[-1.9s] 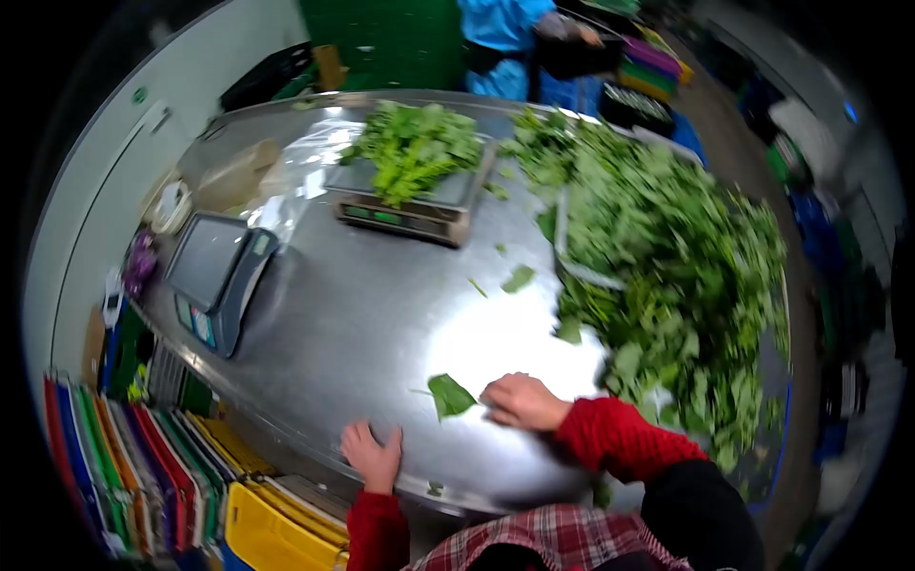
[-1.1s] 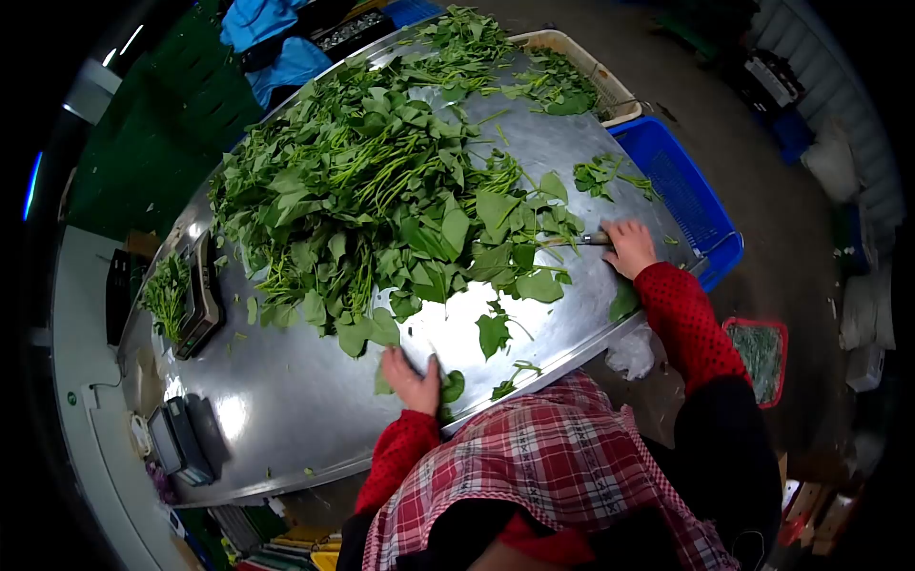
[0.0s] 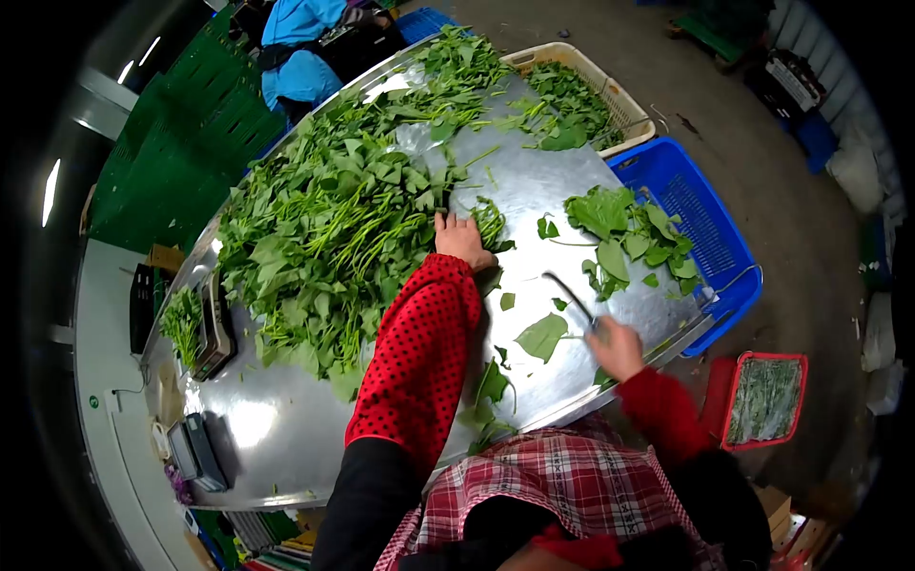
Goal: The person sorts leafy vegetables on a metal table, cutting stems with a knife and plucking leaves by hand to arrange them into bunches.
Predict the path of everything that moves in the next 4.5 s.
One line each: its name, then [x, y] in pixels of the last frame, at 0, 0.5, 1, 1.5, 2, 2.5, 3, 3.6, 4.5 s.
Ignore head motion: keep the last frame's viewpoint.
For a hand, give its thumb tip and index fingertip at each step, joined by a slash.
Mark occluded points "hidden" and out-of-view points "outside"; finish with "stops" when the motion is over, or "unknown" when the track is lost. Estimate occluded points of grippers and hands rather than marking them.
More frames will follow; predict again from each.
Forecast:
curved knife with wooden handle: [580, 308] [567, 321] [564, 328] [561, 334] [561, 334] [561, 334] [561, 334] [546, 323] [450, 381]
bunch of leafy green stems: [455, 228] [363, 305] [378, 324] [366, 363] [370, 381] [414, 380] [405, 390] [406, 389] [418, 394]
left hand: [493, 260]/[469, 221] [401, 298]/[381, 282] [409, 353]/[399, 333] [400, 368]/[396, 349] [407, 372]/[403, 361] [438, 420]/[441, 406] [440, 428]/[436, 416] [432, 405]/[424, 385] [437, 388]/[413, 376]
right hand: [589, 333]/[599, 320] [581, 340]/[591, 324] [423, 285]/[424, 267] [386, 286]/[354, 253] [357, 318]/[335, 294] [460, 346]/[452, 359] [448, 391]/[451, 383] [541, 349]/[544, 327] [460, 395]/[475, 399]

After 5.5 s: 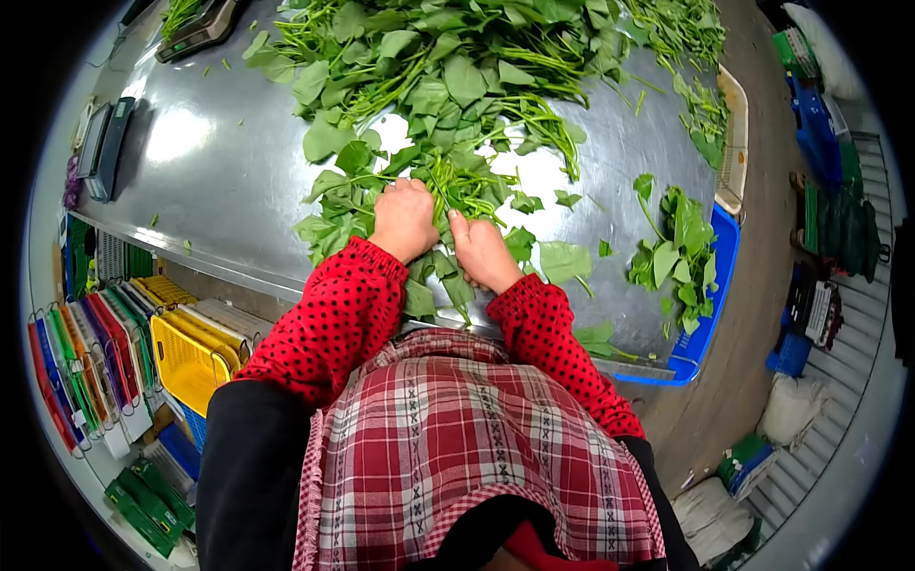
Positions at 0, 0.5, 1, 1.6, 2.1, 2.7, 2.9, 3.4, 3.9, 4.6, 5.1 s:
curved knife with wooden handle: [449, 231] [462, 235] [575, 268] [684, 306] [635, 316] [635, 316] [636, 308] [568, 323] [455, 321] [477, 321] [477, 321]
bunch of leafy green stems: [405, 221] [401, 216] [378, 236] [602, 273] [495, 246] [511, 246] [490, 232] [469, 212] [437, 196] [479, 201] [482, 231]
left hand: [423, 224]/[412, 197] [420, 225]/[411, 207] [397, 244]/[388, 219] [605, 269]/[605, 232] [475, 252]/[444, 169] [452, 279]/[455, 226] [415, 239]/[429, 208] [389, 228]/[403, 197] [349, 202]/[360, 171] [399, 218]/[415, 172] [400, 249]/[431, 206]
right hand: [454, 215]/[463, 256] [463, 229]/[474, 268] [520, 285]/[521, 316] [676, 324]/[666, 335] [515, 290]/[525, 276] [590, 311]/[603, 303] [627, 329]/[659, 321] [588, 352]/[595, 347] [483, 324]/[484, 310] [594, 228]/[610, 199] [614, 223]/[610, 220]

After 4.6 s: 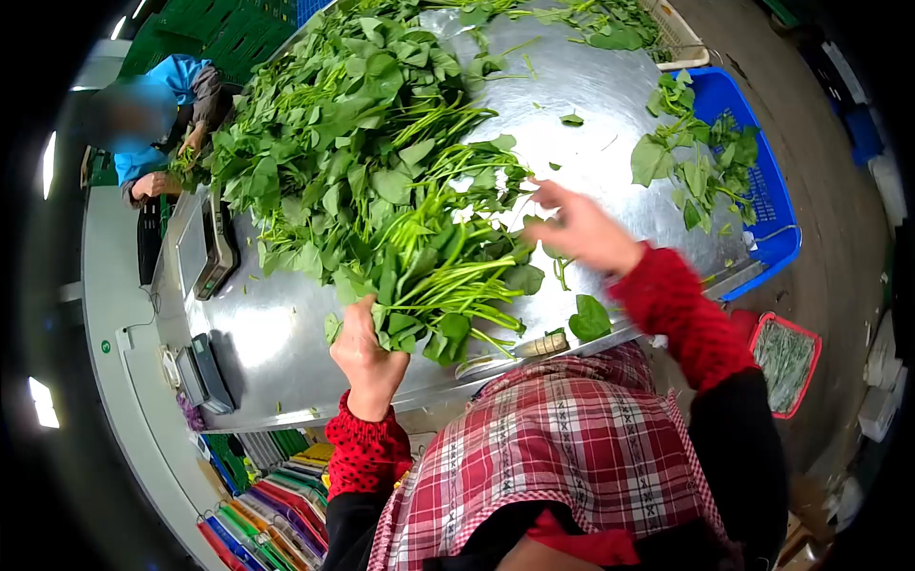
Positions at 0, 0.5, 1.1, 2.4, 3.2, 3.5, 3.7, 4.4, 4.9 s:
bunch of leafy green stems: [429, 278] [455, 292] [425, 303] [446, 321] [409, 313] stops
left hand: [396, 323]/[375, 295] [417, 340]/[406, 303] [403, 352]/[380, 327] [397, 344]/[397, 320] [487, 334]/[473, 307] [449, 272]/[483, 276] [470, 269]/[502, 263] [484, 271]/[505, 267] [490, 279]/[504, 276]
right hand: [529, 223]/[535, 184] [553, 199]/[552, 198] [566, 191]/[570, 181] [627, 156]/[628, 143] [546, 260]/[553, 258] [540, 292]/[537, 290] [535, 281]/[523, 283] [504, 287]/[500, 288] [509, 311]/[512, 291]

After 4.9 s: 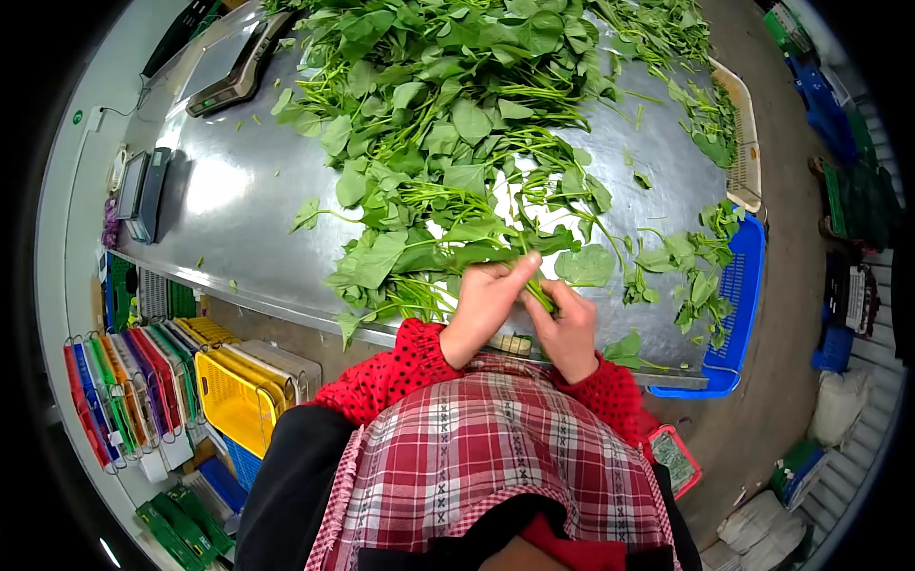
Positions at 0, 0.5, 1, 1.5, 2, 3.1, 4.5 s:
bunch of leafy green stems: [393, 271] [393, 271] [393, 271] [393, 271] [379, 263] [387, 250] [356, 245]
left hand: [529, 262]/[536, 266] [503, 270]/[508, 279] [517, 298]/[521, 281] [383, 254]/[392, 263] [398, 244]/[424, 247] [415, 246]/[426, 249] [369, 248]/[384, 253]
right hand: [525, 300]/[538, 284] [574, 274]/[541, 281] [533, 282]/[516, 285] [530, 225]/[539, 208] [456, 223]/[466, 214] [435, 258]/[432, 247] [450, 315]/[443, 314]

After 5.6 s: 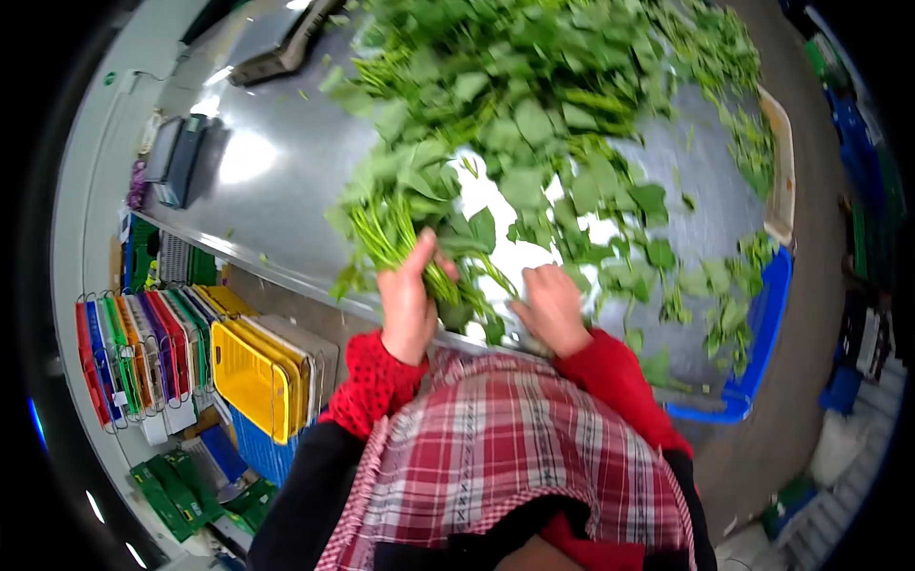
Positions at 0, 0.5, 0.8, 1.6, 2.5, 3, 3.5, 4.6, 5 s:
bunch of leafy green stems: [400, 228] [445, 244] [443, 234] [441, 228] [367, 251] [287, 246] [383, 235] [268, 256] [374, 250]
left hand: [421, 236]/[424, 242] [485, 264]/[490, 259] [489, 271]/[488, 266] [478, 275]/[462, 253] [398, 272]/[388, 258] [348, 255]/[354, 254] [428, 248]/[439, 253] [336, 265]/[322, 251] [420, 278]/[409, 263]
right hand: [523, 296]/[534, 278] [512, 290]/[512, 297] [506, 301]/[501, 316] [527, 256]/[508, 249] [599, 258]/[565, 266] [547, 251]/[549, 257] [557, 271]/[573, 265] [465, 289]/[479, 290] [519, 262]/[518, 274]

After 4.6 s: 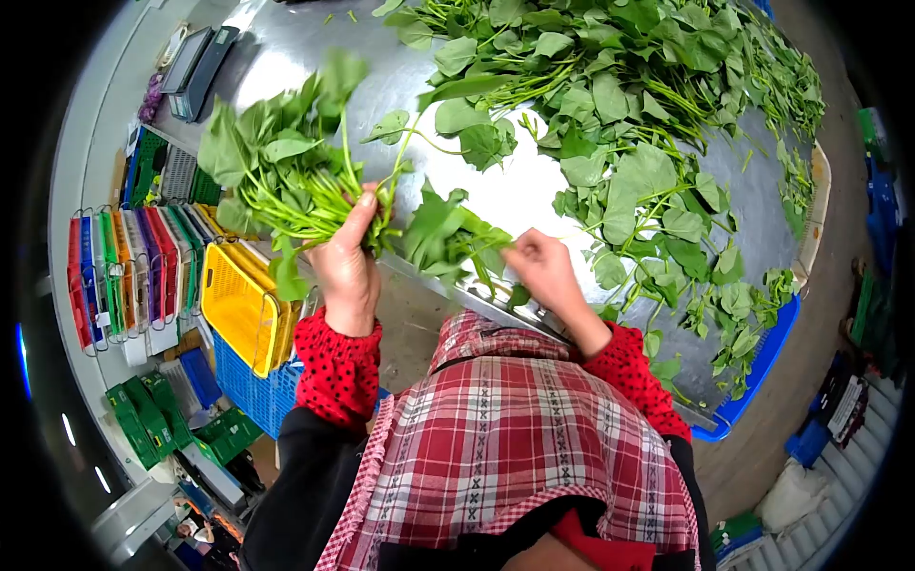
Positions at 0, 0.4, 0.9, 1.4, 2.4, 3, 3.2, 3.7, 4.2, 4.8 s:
bunch of leafy green stems: [293, 178] [422, 192] [492, 216] [507, 215] [507, 208] [454, 189] [474, 194] [463, 200] [478, 207] [500, 196]
left hand: [374, 201]/[360, 182] [469, 234]/[458, 215] [527, 260]/[528, 253] [538, 269]/[540, 249] [552, 267]/[548, 256] [503, 242]/[503, 236] [528, 265]/[528, 252] [495, 239]/[489, 227] [517, 255]/[510, 236] [530, 278]/[536, 266]
right hand: [503, 254]/[517, 257] [568, 239]/[563, 250] [557, 272]/[545, 271] [554, 287]/[542, 283] [564, 281]/[559, 273] [521, 275]/[527, 247] [539, 260]/[531, 259] [543, 254]/[557, 249] [533, 276]/[540, 273] [550, 272]/[552, 250]

